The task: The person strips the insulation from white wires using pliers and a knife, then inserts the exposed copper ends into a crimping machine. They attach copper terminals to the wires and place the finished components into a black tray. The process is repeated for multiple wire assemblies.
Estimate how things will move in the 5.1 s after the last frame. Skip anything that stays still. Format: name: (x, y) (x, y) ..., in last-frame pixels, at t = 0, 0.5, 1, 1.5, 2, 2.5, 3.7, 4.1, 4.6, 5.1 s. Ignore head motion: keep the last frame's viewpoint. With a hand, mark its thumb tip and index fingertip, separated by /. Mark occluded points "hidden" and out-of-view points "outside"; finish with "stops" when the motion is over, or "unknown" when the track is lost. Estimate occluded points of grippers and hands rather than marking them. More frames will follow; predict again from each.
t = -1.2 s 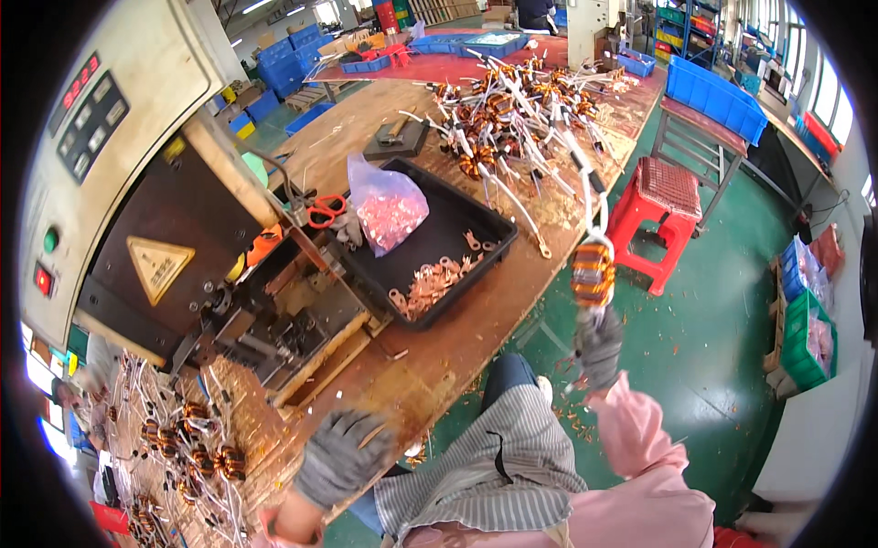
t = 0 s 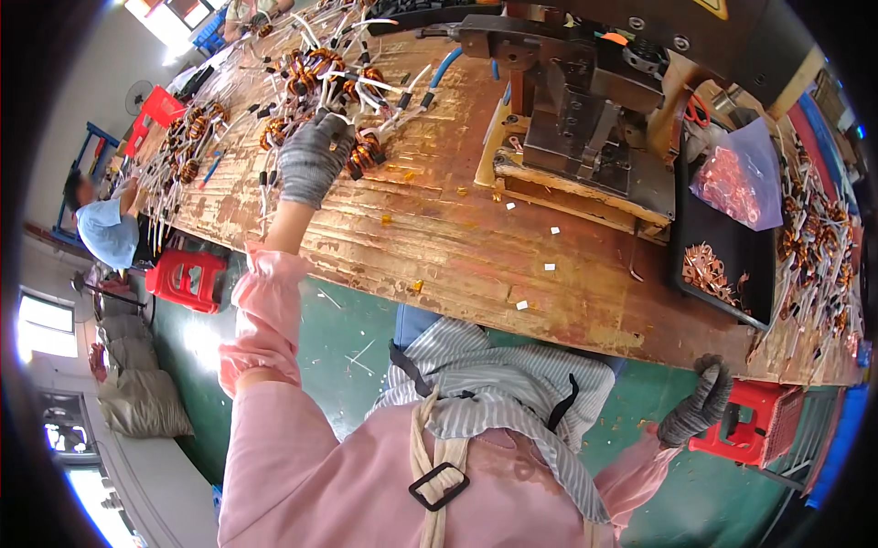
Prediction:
copper coil assembly with white leads and red wire: (362, 152) (364, 164) (400, 229) (409, 229) (415, 293) (413, 214) (431, 236) (416, 233) stops
left hand: (342, 131)/(334, 126) (357, 186)/(356, 196) (413, 289)/(416, 256) (406, 233)/(422, 200) (400, 268)/(441, 253) (426, 245)/(455, 225) (427, 254)/(447, 223) (410, 263)/(436, 228) stops
right hand: (712, 370)/(714, 359) (615, 355)/(618, 343) (434, 305)/(427, 311) (431, 298)/(429, 308) (535, 325)/(536, 303) (492, 269)/(489, 259) (706, 242)/(717, 239) (755, 223)/(754, 221) (576, 284)/(575, 270) (561, 283)/(559, 266)

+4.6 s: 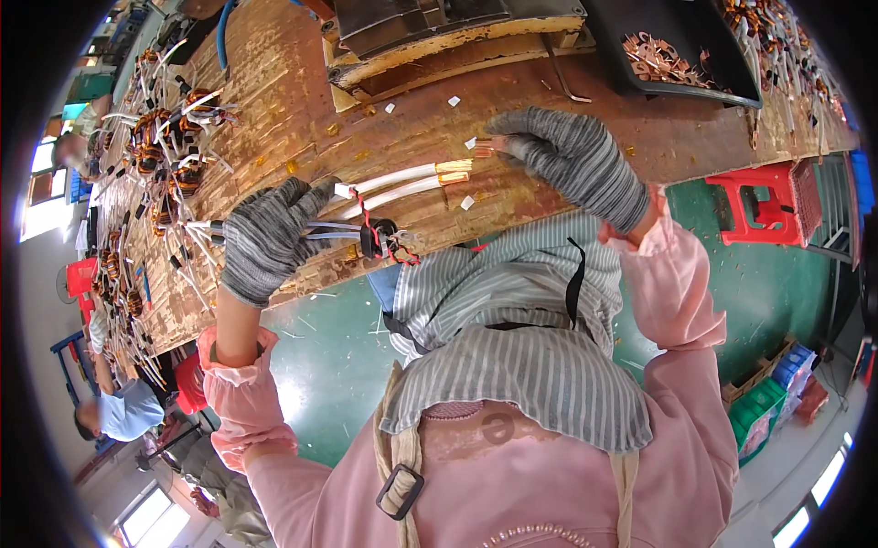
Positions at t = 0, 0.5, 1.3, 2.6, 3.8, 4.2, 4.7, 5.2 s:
copper coil assembly with white leads and red wire: (296, 219) (294, 219) (298, 213) (223, 123) (219, 102) (219, 103) (216, 109) (320, 257)
copper ring terminal: (484, 145) (465, 158) (456, 160) (439, 35) outside (406, 0) outside (550, 218)
left hand: (326, 241)/(322, 192) (330, 238)/(322, 189) (318, 223)/(325, 172) (242, 148)/(244, 92) (240, 115)/(225, 79) (239, 114)/(225, 78) (235, 118)/(228, 80) (346, 268)/(342, 221)
right hand: (511, 147)/(500, 131) (490, 157)/(477, 139) (470, 161)/(465, 148) (480, 22)/(455, 15) outside outside outside (428, 266)/(420, 215)

